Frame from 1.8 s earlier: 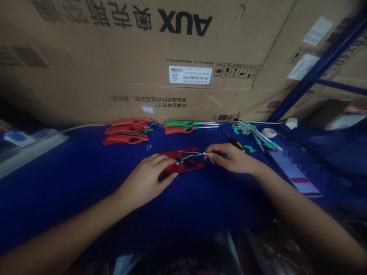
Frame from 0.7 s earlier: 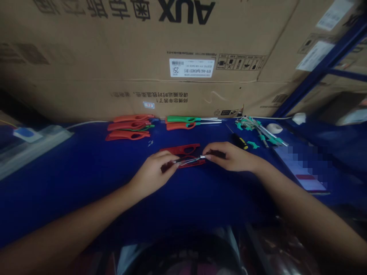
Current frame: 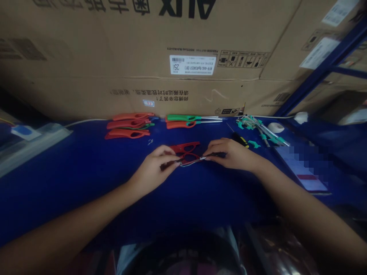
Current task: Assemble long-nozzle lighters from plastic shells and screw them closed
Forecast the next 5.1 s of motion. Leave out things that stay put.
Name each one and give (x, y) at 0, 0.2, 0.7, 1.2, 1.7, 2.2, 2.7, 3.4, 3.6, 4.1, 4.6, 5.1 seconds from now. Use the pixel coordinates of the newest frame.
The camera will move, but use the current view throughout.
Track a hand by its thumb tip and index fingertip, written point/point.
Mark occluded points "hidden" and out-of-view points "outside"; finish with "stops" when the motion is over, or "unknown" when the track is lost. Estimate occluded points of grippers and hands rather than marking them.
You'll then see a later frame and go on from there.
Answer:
left hand: (179, 163)/(182, 160) (180, 163)/(183, 162) (178, 162)/(182, 160) (178, 162)/(181, 162) (177, 162)/(180, 163) (176, 163)/(180, 164) (179, 171)/(183, 164) (179, 171)/(184, 165) (180, 171)/(183, 165) (178, 171)/(187, 168) stops
right hand: (207, 159)/(203, 159) (207, 158)/(202, 159) (208, 159)/(206, 163) (208, 162)/(211, 167) (193, 167)/(192, 166) (193, 168)/(194, 166) (192, 166)/(198, 167) (191, 162)/(188, 165) (191, 162)/(187, 166) (196, 164)/(193, 167) stops

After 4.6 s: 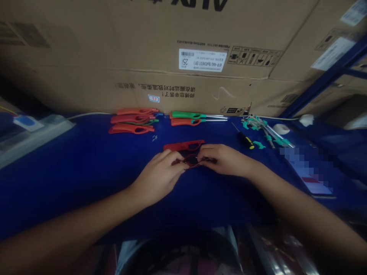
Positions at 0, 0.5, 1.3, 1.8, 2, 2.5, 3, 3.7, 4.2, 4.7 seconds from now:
green plastic trigger: hidden hidden hidden hidden (235, 142) (217, 148) (214, 145) (198, 160) (193, 163) (192, 164)
right hand: (202, 162)/(199, 165) (202, 164)/(200, 166) (251, 137)/(252, 138) unknown

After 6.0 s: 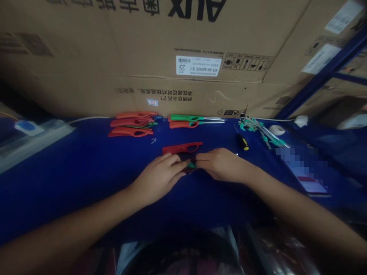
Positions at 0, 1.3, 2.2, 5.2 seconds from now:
left hand: (184, 173)/(190, 164) (181, 173)/(183, 168) stops
right hand: (203, 166)/(199, 169) (199, 165)/(198, 169) (241, 127)/(238, 125) (246, 112)/(242, 114)

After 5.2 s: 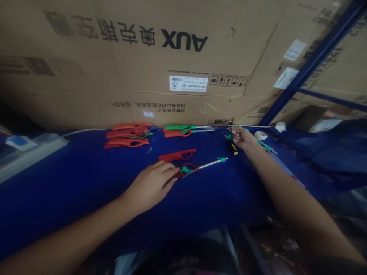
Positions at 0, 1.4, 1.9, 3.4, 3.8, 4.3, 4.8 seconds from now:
clear plastic gas tank: (235, 134) (178, 228) (182, 232) (168, 165) (168, 162) (174, 165) (174, 167)
left hand: (175, 177)/(180, 172) (177, 172)/(182, 171) (175, 172)/(180, 171) (167, 160)/(173, 166) (169, 158)/(173, 166) (173, 165)/(175, 169) (175, 165)/(176, 171)
right hand: (232, 121)/(230, 123) (183, 171)/(181, 169) (188, 224)/(183, 206) (187, 178)/(184, 178) (187, 172)/(189, 170) (187, 173)/(189, 171) (187, 171)/(186, 172)

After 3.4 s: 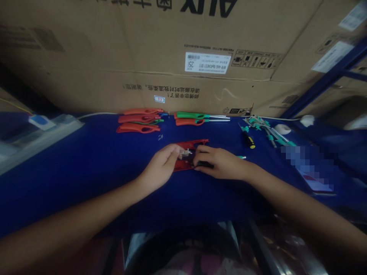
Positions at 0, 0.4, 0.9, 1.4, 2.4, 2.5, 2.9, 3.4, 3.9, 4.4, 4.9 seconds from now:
clear plastic gas tank: (179, 153) (180, 151) (186, 153) (186, 156) stops
left hand: (180, 148)/(184, 155) (181, 146)/(184, 155) (186, 154)/(187, 158) (187, 153)/(188, 160) (191, 157)/(191, 163) (191, 157)/(191, 163) (191, 158)/(192, 163) (190, 158)/(193, 161) stops
right hand: (199, 168)/(196, 168) (200, 162)/(202, 160) (200, 163)/(202, 161) (200, 161)/(198, 162) (200, 159)/(196, 159) (200, 159)/(196, 159) (200, 159)/(196, 159) (197, 158)/(197, 161) stops

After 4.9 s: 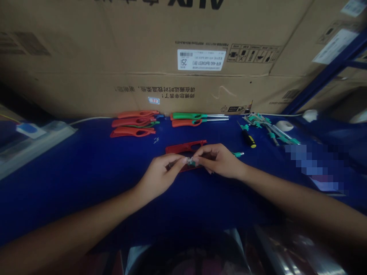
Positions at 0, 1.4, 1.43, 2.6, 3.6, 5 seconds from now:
clear plastic gas tank: (183, 161) (184, 159) (184, 159) (185, 161) (185, 162) (179, 168)
left hand: (188, 160)/(191, 162) (188, 159)/(191, 160) (188, 159)/(191, 160) (187, 160)/(190, 165) (188, 161)/(188, 169) (180, 171)/(181, 170)
right hand: (190, 162)/(194, 163) (191, 158)/(196, 164) (191, 157)/(196, 165) (191, 159)/(196, 161) (194, 159)/(195, 161) (201, 177)/(185, 168)

